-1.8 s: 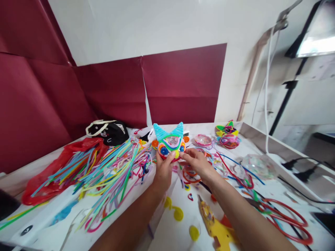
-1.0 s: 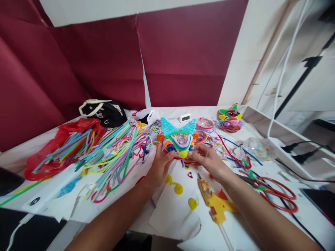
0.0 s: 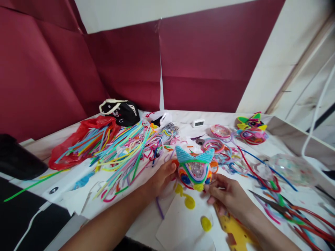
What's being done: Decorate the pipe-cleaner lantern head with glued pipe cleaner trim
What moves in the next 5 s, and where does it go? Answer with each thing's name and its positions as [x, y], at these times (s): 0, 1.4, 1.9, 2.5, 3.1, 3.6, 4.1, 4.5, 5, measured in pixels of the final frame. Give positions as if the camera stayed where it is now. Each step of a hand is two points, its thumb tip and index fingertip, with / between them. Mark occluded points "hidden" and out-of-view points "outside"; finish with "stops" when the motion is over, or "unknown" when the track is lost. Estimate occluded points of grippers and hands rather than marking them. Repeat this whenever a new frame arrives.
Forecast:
pipe-cleaner lantern head with blue ears: [194, 169] [183, 180] stops
left hand: [176, 165]/[188, 164] [157, 183]/[170, 165] [136, 140]/[136, 139] [137, 135]/[135, 136] [134, 129]/[133, 127] [132, 137]/[131, 137] [144, 132]/[143, 132] [141, 130]/[138, 131] [139, 125]/[138, 125]
right hand: [201, 187]/[205, 186] [204, 188]/[203, 181] [203, 190]/[202, 181] [204, 187]/[203, 181] [203, 188]/[201, 183] [203, 190]/[200, 186] [205, 186]/[201, 182] [219, 185]/[214, 176] [223, 190]/[220, 180]

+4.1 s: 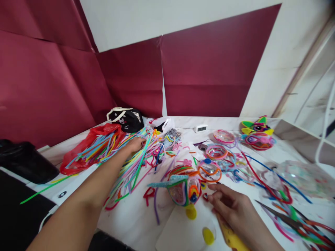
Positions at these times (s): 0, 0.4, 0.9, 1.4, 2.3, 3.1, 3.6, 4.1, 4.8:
bunch of multicolored pipe cleaners: [133, 163] [135, 161] [136, 161] [136, 160] [138, 162] [136, 157] stops
left hand: [148, 138]/[146, 138] [144, 136]/[142, 137] [143, 131]/[142, 131] [145, 124]/[144, 124] [159, 135]/[157, 136] [146, 139]/[148, 129] [145, 137]/[147, 129] [145, 139]/[147, 139] [144, 142]/[145, 138]
right hand: [205, 194]/[204, 190] [220, 193]/[215, 184] [224, 199]/[220, 188] [222, 203]/[217, 196] [222, 201]/[216, 195] [222, 201]/[214, 196] [219, 203]/[213, 197] [222, 202]/[214, 198] [223, 206]/[213, 199]

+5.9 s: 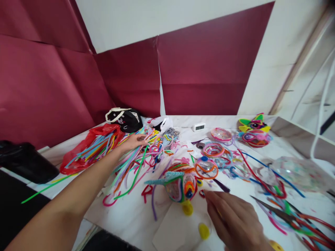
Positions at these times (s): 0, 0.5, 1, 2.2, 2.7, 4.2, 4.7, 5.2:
bunch of multicolored pipe cleaners: [131, 159] [133, 160] [134, 160] [135, 158] [135, 158] [134, 152] [135, 140] [144, 145]
right hand: [212, 201]/[204, 196] [214, 203]/[205, 197] [210, 203]/[204, 196] [212, 205]/[204, 199] [210, 203]/[203, 199] [209, 203]/[203, 197] [210, 201]/[203, 196] [214, 191]/[209, 189]

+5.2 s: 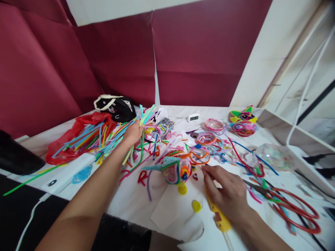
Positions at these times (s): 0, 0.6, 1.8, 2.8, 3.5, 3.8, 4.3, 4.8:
bunch of multicolored pipe cleaners: [138, 134] [145, 137] [143, 138] [144, 139] [144, 139] [144, 140] [147, 139] [149, 136]
orange pipe cleaner: hidden hidden hidden [160, 133] [164, 129] [165, 130] [167, 131] hidden
left hand: [143, 126]/[141, 125] [146, 134]/[147, 132] [149, 136]/[146, 140] [150, 138]/[145, 143] [149, 137]/[145, 142] [149, 138]/[145, 142] [149, 141]/[151, 138] [150, 139]/[149, 137]
right hand: [207, 173]/[203, 171] [184, 128]/[181, 127] [160, 127]/[161, 127] [163, 128]/[164, 126] [171, 121]/[172, 121] unknown

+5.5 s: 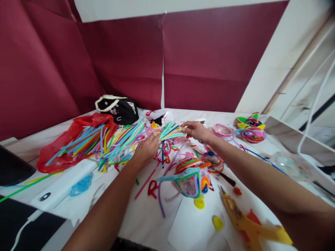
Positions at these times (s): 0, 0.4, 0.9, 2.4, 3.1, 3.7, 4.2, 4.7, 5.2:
bunch of multicolored pipe cleaners: [159, 139] [159, 140] [159, 139] [159, 140] [159, 140] [159, 143] [152, 142] [153, 141] [150, 142]
light pink pipe cleaner: hidden hidden hidden [177, 130] [189, 127] [216, 145] [241, 178] [241, 183] [215, 148]
left hand: [159, 142]/[160, 134] [160, 142]/[161, 134] [158, 142]/[160, 137] [159, 143]/[160, 139] [158, 144]/[160, 138] [166, 141]/[168, 138] [158, 136]/[160, 134] [155, 146]/[157, 139] [157, 142]/[154, 144]
right hand: [179, 129]/[180, 128] [180, 131]/[181, 130] [179, 132]/[179, 130] [182, 130]/[183, 127] [200, 128]/[201, 128] [236, 149]/[239, 155] [273, 184]/[272, 199] [274, 186]/[269, 200] [233, 149]/[234, 158]

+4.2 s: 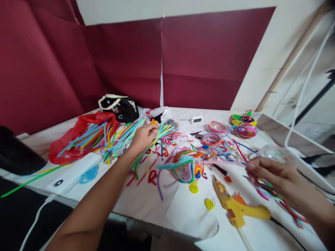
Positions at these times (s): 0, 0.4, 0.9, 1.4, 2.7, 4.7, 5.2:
bunch of multicolored pipe cleaners: [152, 137] [153, 137] [150, 137] hidden [141, 137] [148, 143] [148, 143]
light pink pipe cleaner: [226, 163] [226, 167] [205, 139] [170, 134] hidden hidden hidden
orange pipe cleaner: hidden hidden [166, 121] hidden [151, 113] hidden hidden
left hand: [157, 131]/[158, 129] [154, 141]/[156, 135] [156, 136]/[153, 139] unknown
right hand: [249, 165]/[251, 179] [249, 166]/[249, 180] [218, 137]/[222, 147] [180, 132]/[185, 132] [185, 127]/[185, 123] unknown

